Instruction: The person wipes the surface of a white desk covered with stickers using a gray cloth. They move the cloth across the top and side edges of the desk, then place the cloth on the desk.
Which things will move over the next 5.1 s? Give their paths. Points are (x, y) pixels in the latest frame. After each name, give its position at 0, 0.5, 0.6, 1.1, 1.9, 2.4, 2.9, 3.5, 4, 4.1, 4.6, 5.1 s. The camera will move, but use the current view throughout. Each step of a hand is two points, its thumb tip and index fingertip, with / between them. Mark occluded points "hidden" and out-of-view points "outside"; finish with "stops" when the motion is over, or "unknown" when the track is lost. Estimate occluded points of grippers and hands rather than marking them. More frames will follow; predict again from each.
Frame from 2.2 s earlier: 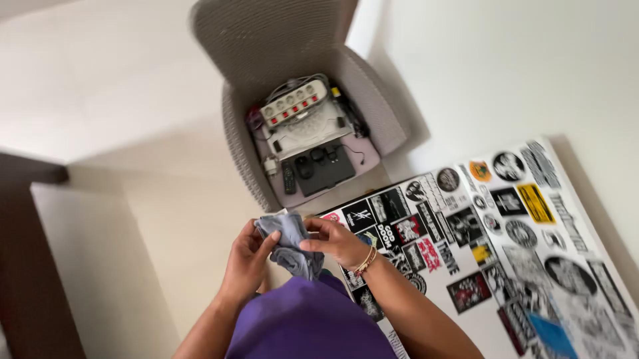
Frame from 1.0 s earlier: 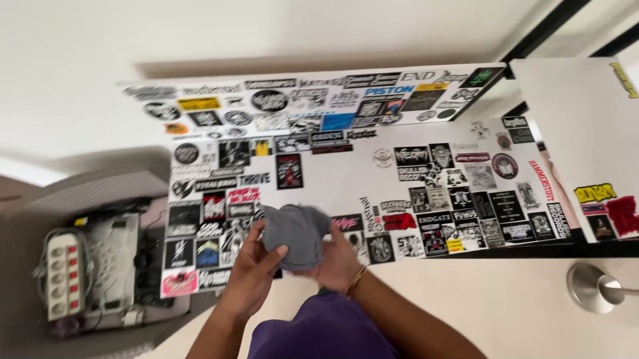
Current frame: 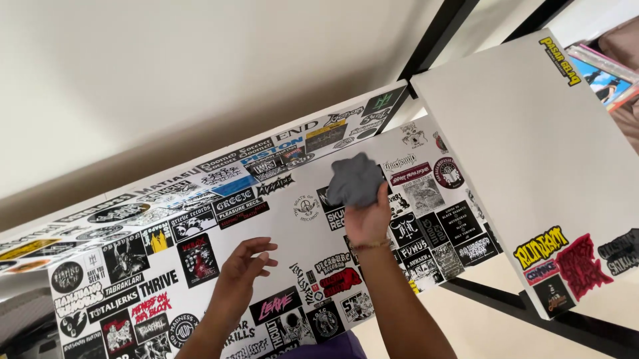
gray cloth: (355, 181) (362, 105) (362, 104) (354, 100) (364, 121) (360, 113) (362, 130) (328, 137) (335, 106) (335, 116) (326, 148) (294, 142)
left hand: (264, 255)/(270, 241) (240, 247)/(247, 235) (239, 247)/(245, 235) (232, 244)/(238, 232) (227, 220)/(227, 202) (221, 188)/(201, 146) (223, 189)/(202, 145) (224, 194)/(201, 147) (225, 193)/(201, 147) (224, 195)/(200, 148) (221, 198)/(203, 149) (221, 200)/(202, 151)
right hand: (385, 182)/(367, 168) (362, 103)/(388, 93) (364, 103)/(389, 96) (346, 104)/(376, 92) (370, 122)/(387, 117) (364, 112)/(383, 113) (364, 131)/(375, 131) (327, 135)/(336, 136) (328, 108)/(364, 96) (339, 114)/(365, 106) (327, 143)/(325, 142) (283, 157)/(289, 142)

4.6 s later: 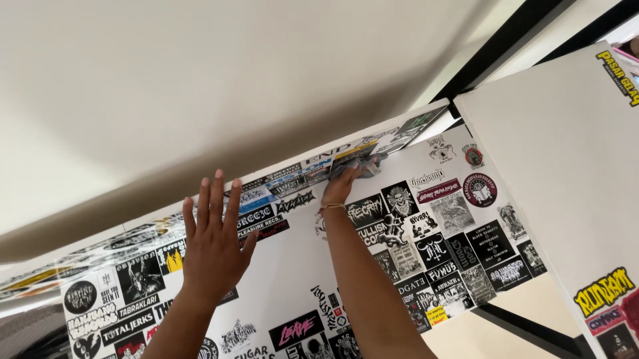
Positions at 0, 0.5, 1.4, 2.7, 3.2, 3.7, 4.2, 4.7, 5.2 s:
gray cloth: (354, 167) (330, 167) (338, 167) (321, 168) (308, 184) (275, 202) (297, 169) (301, 188) (291, 199)
left hand: (255, 230)/(240, 182) (255, 232)/(239, 184) (249, 232)/(231, 183) (248, 235)/(235, 187) (249, 235)/(234, 185) (248, 238)/(234, 189) (227, 243)/(237, 191) stops
right hand: (357, 162)/(353, 159) (316, 182)/(327, 169) (337, 170)/(345, 165) (303, 164)/(335, 151) (308, 176)/(315, 176) (278, 197)/(271, 189) (261, 189)/(292, 165) (296, 185)/(315, 178) (291, 190)/(285, 188)

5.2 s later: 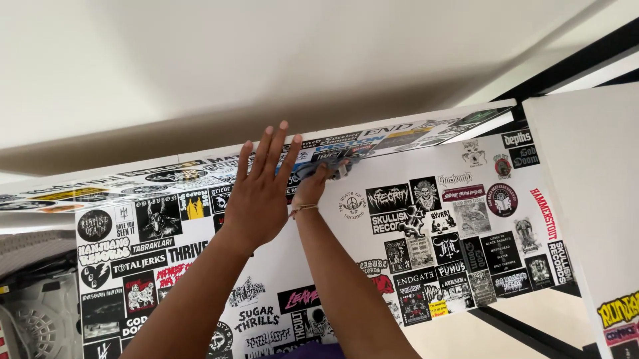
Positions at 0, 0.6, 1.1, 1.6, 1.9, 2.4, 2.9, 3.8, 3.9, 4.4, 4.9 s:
gray cloth: (324, 167) (316, 164) (346, 152) (319, 174) (318, 173) (289, 177) (325, 156) (295, 176) (279, 179) (283, 164) (301, 169)
left hand: (274, 189)/(300, 138) (284, 185)/(304, 141) (294, 197)/(297, 136) (284, 196)/(287, 128) (256, 194)/(257, 141) (223, 204)/(207, 154) (222, 208)/(214, 155) (221, 210)/(214, 154) stops
right hand: (328, 158)/(319, 155) (315, 170)/(305, 163) (349, 146)/(362, 147) (316, 174)/(327, 166) (300, 183)/(326, 170) (272, 175)/(294, 174) (314, 150)/(339, 146) (277, 179)/(298, 174) (263, 180)/(284, 175) (270, 156)/(295, 156) (296, 161)/(310, 165)

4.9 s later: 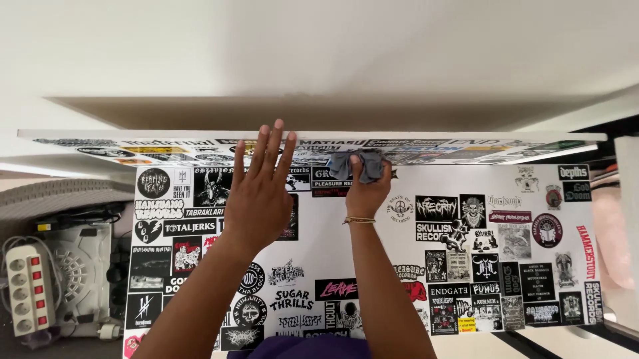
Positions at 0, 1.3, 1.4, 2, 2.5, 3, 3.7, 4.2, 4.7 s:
gray cloth: (357, 166) (318, 161) (328, 159) (321, 174) (311, 171) (308, 165) (320, 172) (300, 178) (262, 176)
left hand: (280, 190)/(294, 136) (273, 195)/(293, 143) (275, 197)/(296, 143) (273, 190)/(291, 136) (266, 187)/(287, 135) (282, 189)/(288, 139) (299, 194)/(288, 143) (222, 188)/(192, 144) (213, 197)/(195, 147)
right hand: (355, 156)/(366, 162) (290, 160)/(313, 159) (304, 158)/(331, 158) (309, 173)/(324, 171) (289, 173)/(306, 172) (285, 162)/(297, 165) (303, 168)/(316, 170) (286, 176)/(304, 178) (248, 173)/(268, 172)

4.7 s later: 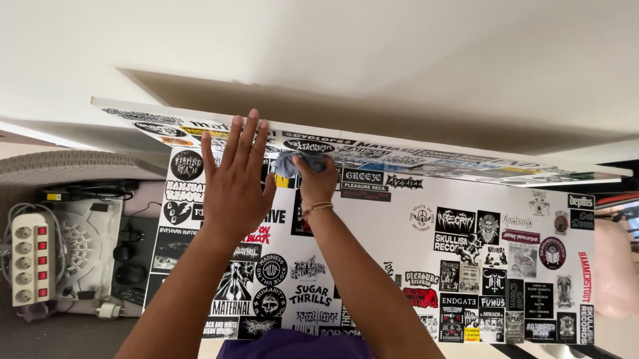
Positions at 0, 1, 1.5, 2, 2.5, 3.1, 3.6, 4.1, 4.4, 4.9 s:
gray cloth: (301, 163) (313, 165) (294, 166) (295, 150) (324, 161) (278, 170) (263, 163) (277, 153) (293, 164) (277, 164)
left hand: (270, 175)/(267, 124) (261, 168)/(268, 118) (256, 171)/(265, 122) (253, 177)/(265, 126) (254, 176)/(268, 126) (225, 175)/(219, 126) (215, 180)/(213, 131) (212, 180)/(215, 132) (212, 178)/(212, 129) (204, 176)/(207, 126)
right hand: (289, 157)/(306, 159) (304, 157)/(319, 162) (284, 156)/(303, 161) (288, 139)/(304, 140) (323, 151)/(334, 156) (271, 162)/(290, 166) (251, 152)/(267, 154) (280, 139)/(292, 142) (292, 153)/(306, 157) (256, 159)/(276, 162)

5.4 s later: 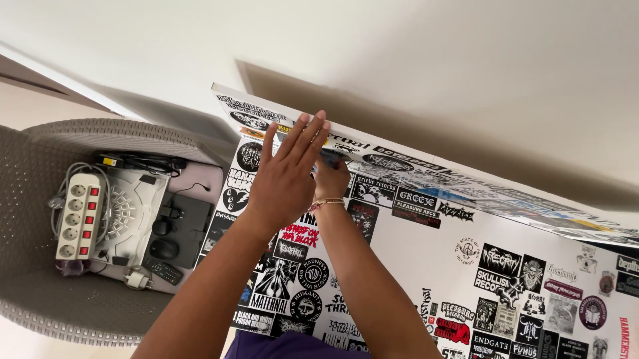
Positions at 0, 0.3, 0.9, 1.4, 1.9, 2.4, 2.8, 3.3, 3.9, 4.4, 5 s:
gray cloth: (332, 158) (343, 151) (328, 170) (311, 164) (311, 150) (337, 152) (317, 159) (300, 153) (297, 130) (299, 146) (283, 147)
left hand: (301, 171)/(329, 124) (300, 175)/(328, 126) (284, 161)/(299, 116) (274, 161)/(297, 113) (270, 164)/(297, 112) (273, 167)/(294, 112) (277, 160)/(295, 107) (253, 150)/(266, 99) (251, 156)/(266, 101) (249, 152)/(262, 99) (230, 146)/(237, 91)
right hand: (308, 150)/(319, 153) (336, 138)/(346, 141) (330, 163)/(340, 167) (303, 156)/(315, 160) (306, 138)/(317, 139) (350, 146)/(359, 146) (303, 152)/(317, 156) (291, 146)/(306, 151) (305, 124)/(316, 122) (303, 139)/(316, 137) (273, 144)/(285, 145)

